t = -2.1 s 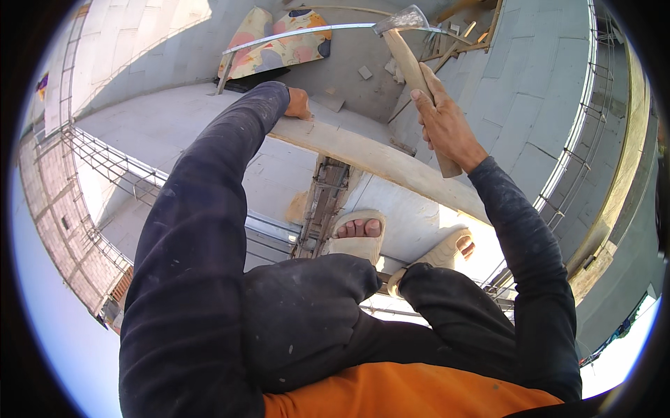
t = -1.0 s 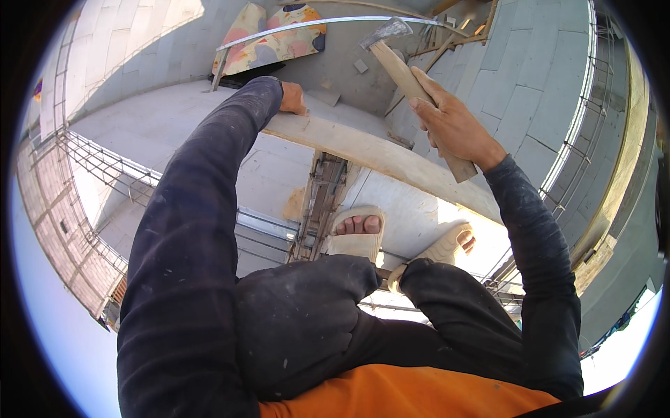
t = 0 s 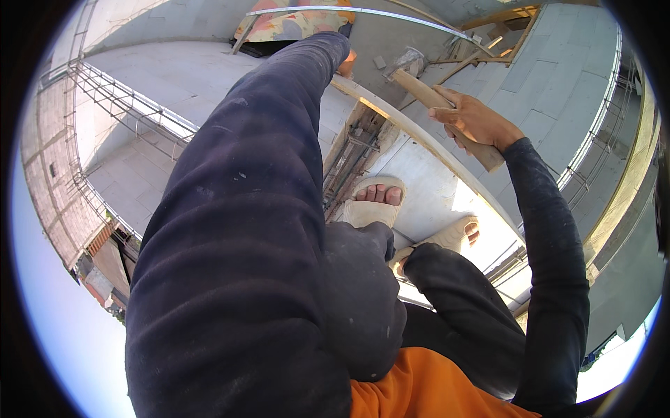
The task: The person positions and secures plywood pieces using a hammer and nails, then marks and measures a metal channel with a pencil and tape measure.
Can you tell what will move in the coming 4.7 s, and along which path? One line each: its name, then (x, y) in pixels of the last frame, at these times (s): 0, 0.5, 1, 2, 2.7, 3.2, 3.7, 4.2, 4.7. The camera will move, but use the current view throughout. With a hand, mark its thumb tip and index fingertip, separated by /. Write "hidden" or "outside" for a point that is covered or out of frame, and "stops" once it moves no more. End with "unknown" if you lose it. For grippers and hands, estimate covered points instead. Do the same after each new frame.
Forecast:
hatchet-style hammer with wooden handle: (431, 99) (483, 62) (439, 43) (449, 86) (438, 104) (428, 101) (423, 108) (433, 104) (438, 95)
small steel nail: hidden (448, 55) (424, 60) (388, 71) (385, 89) stops
left hand: (344, 65)/(338, 60) (426, 38)/(445, 31) (413, 31)/(427, 12) (376, 78)/(365, 78) (375, 89)/(365, 89) (374, 95)/(363, 91) (373, 97)/(362, 92) (371, 85)/(366, 86) (353, 87)/(341, 86)
right hand: (433, 116)/(438, 103) (454, 93)/(464, 84) (407, 42)/(419, 34) (442, 115)/(448, 107) (448, 135)/(446, 113) (439, 134)/(440, 103) (437, 135)/(435, 105) (445, 131)/(444, 102) (450, 121)/(448, 94)

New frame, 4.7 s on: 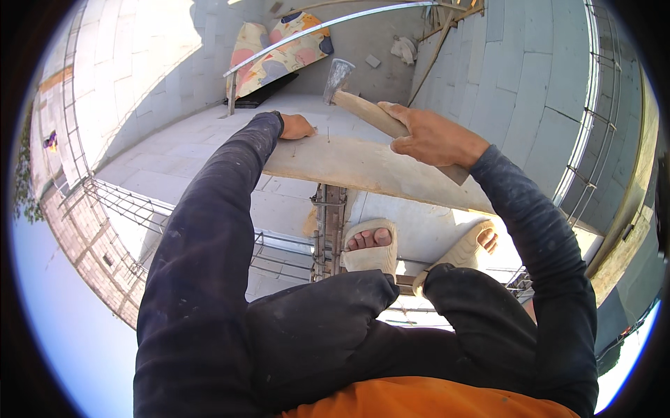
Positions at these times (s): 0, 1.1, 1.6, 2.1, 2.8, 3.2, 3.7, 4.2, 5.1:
hatchet-style hammer with wooden handle: (377, 117) (372, 140) (370, 137) (371, 124) (381, 109) (400, 90) (376, 122) (375, 116) (494, 149)
left hand: (314, 132)/(307, 134) (316, 136)/(303, 136) (316, 136)/(303, 136) (314, 136)/(300, 135) (317, 139)/(303, 137) (315, 137)/(303, 135) (315, 135)/(301, 132) (312, 139)/(299, 133) (292, 156)/(300, 147)
right hand: (398, 144)/(391, 106) (388, 158)/(377, 121) (381, 153)/(375, 117) (378, 136)/(379, 110) (385, 138)/(387, 109) (396, 107)/(399, 75) (371, 135)/(368, 104) (376, 139)/(375, 101) (497, 190)/(500, 146)

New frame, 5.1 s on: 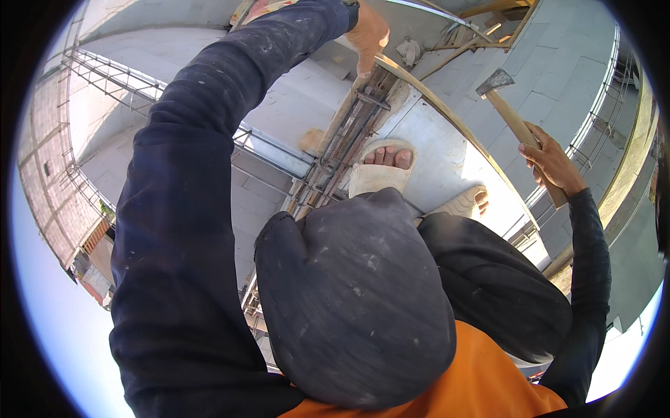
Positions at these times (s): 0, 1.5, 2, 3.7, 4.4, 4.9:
hatchet-style hammer with wooden handle: (518, 127) (460, 208) (454, 206) (464, 215) stops
left hand: (361, 50)/(367, 49) (373, 79)/(404, 50) (407, 84)/(411, 81) (373, 71)/(373, 49) (382, 66)/(381, 55) (386, 70)/(381, 51)
right hand: (522, 150)/(524, 127) (458, 224)/(469, 219) (459, 215)/(467, 208) (472, 300)/(475, 302) (478, 299)/(475, 301) (473, 305)/(472, 302)

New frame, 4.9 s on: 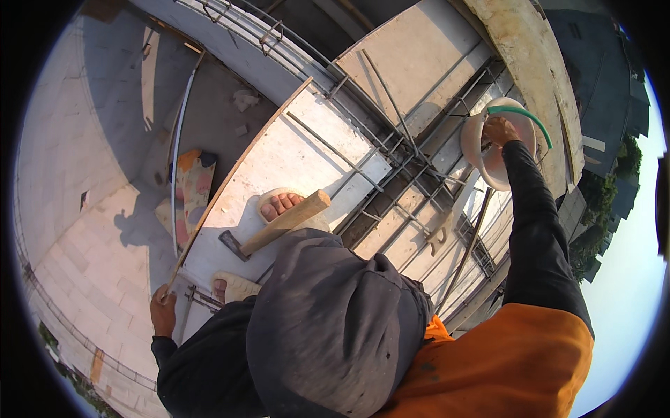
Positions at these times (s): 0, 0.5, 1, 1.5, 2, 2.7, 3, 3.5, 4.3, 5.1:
hatchet-style hammer with wooden handle: (271, 231) (271, 231) (271, 231) (271, 231) (269, 232) (174, 240) (165, 239) (175, 242) (172, 243) (166, 236)
small steel nail: hidden hidden (93, 294) hidden hidden (189, 252) stops
left hand: (173, 293)/(168, 286) (170, 295)/(163, 288) (97, 311)/(84, 303) (105, 305)/(98, 299) (166, 253)/(169, 251) (184, 255)/(188, 253) (185, 254)/(189, 252) stops
right hand: (489, 134)/(486, 132) (512, 115)/(506, 120) (85, 295)/(99, 266) (95, 294)/(103, 273) (283, 240)/(269, 214) (171, 268)/(183, 234) (163, 252)/(161, 228) (173, 254)/(167, 234) (171, 254)/(180, 246) (166, 251)/(159, 232)

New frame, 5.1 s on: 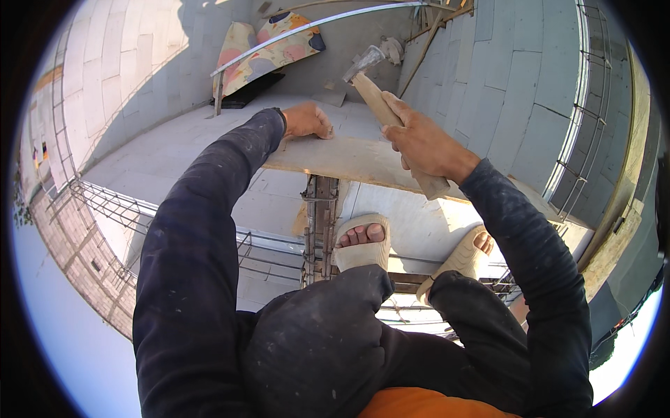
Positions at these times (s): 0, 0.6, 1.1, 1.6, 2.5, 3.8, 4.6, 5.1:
hatchet-style hammer with wooden handle: (384, 115) (381, 146) (371, 143) (367, 131) (379, 122) (376, 134) (501, 257) (512, 276)
left hand: (328, 137)/(328, 136) (313, 132)/(305, 130) (307, 134)/(300, 131) (308, 136)/(302, 132) (311, 135)/(302, 132) (314, 130)/(308, 126) (226, 183)/(230, 174) (325, 61)/(324, 53)
right hand: (388, 138)/(383, 101) (387, 141)/(382, 103) (379, 146)/(375, 115) (378, 136)/(374, 103) (381, 131)/(385, 102) (373, 144)/(368, 106) (512, 264)/(517, 255) (487, 277)/(490, 275)

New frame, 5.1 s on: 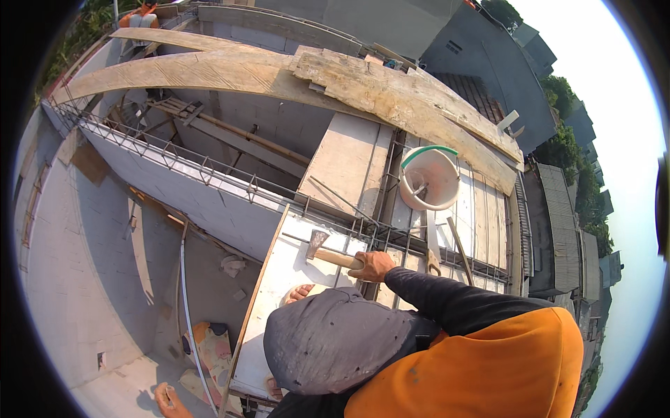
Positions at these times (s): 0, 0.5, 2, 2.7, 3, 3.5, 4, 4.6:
hatchet-style hammer with wooden handle: (337, 257) (344, 277) hidden hidden hidden hidden hidden hidden
left hand: (170, 383)/(168, 381) (206, 324)/(205, 318) outside outside outside outside/(341, 417) outside/(354, 417) outside
right hand: (350, 275)/(359, 262) (369, 284)/(375, 277) (266, 271)/(255, 266) (263, 275)/(258, 269) (263, 269)/(259, 262) (262, 260)/(260, 252) (267, 267)/(264, 250) (262, 252)/(257, 240)

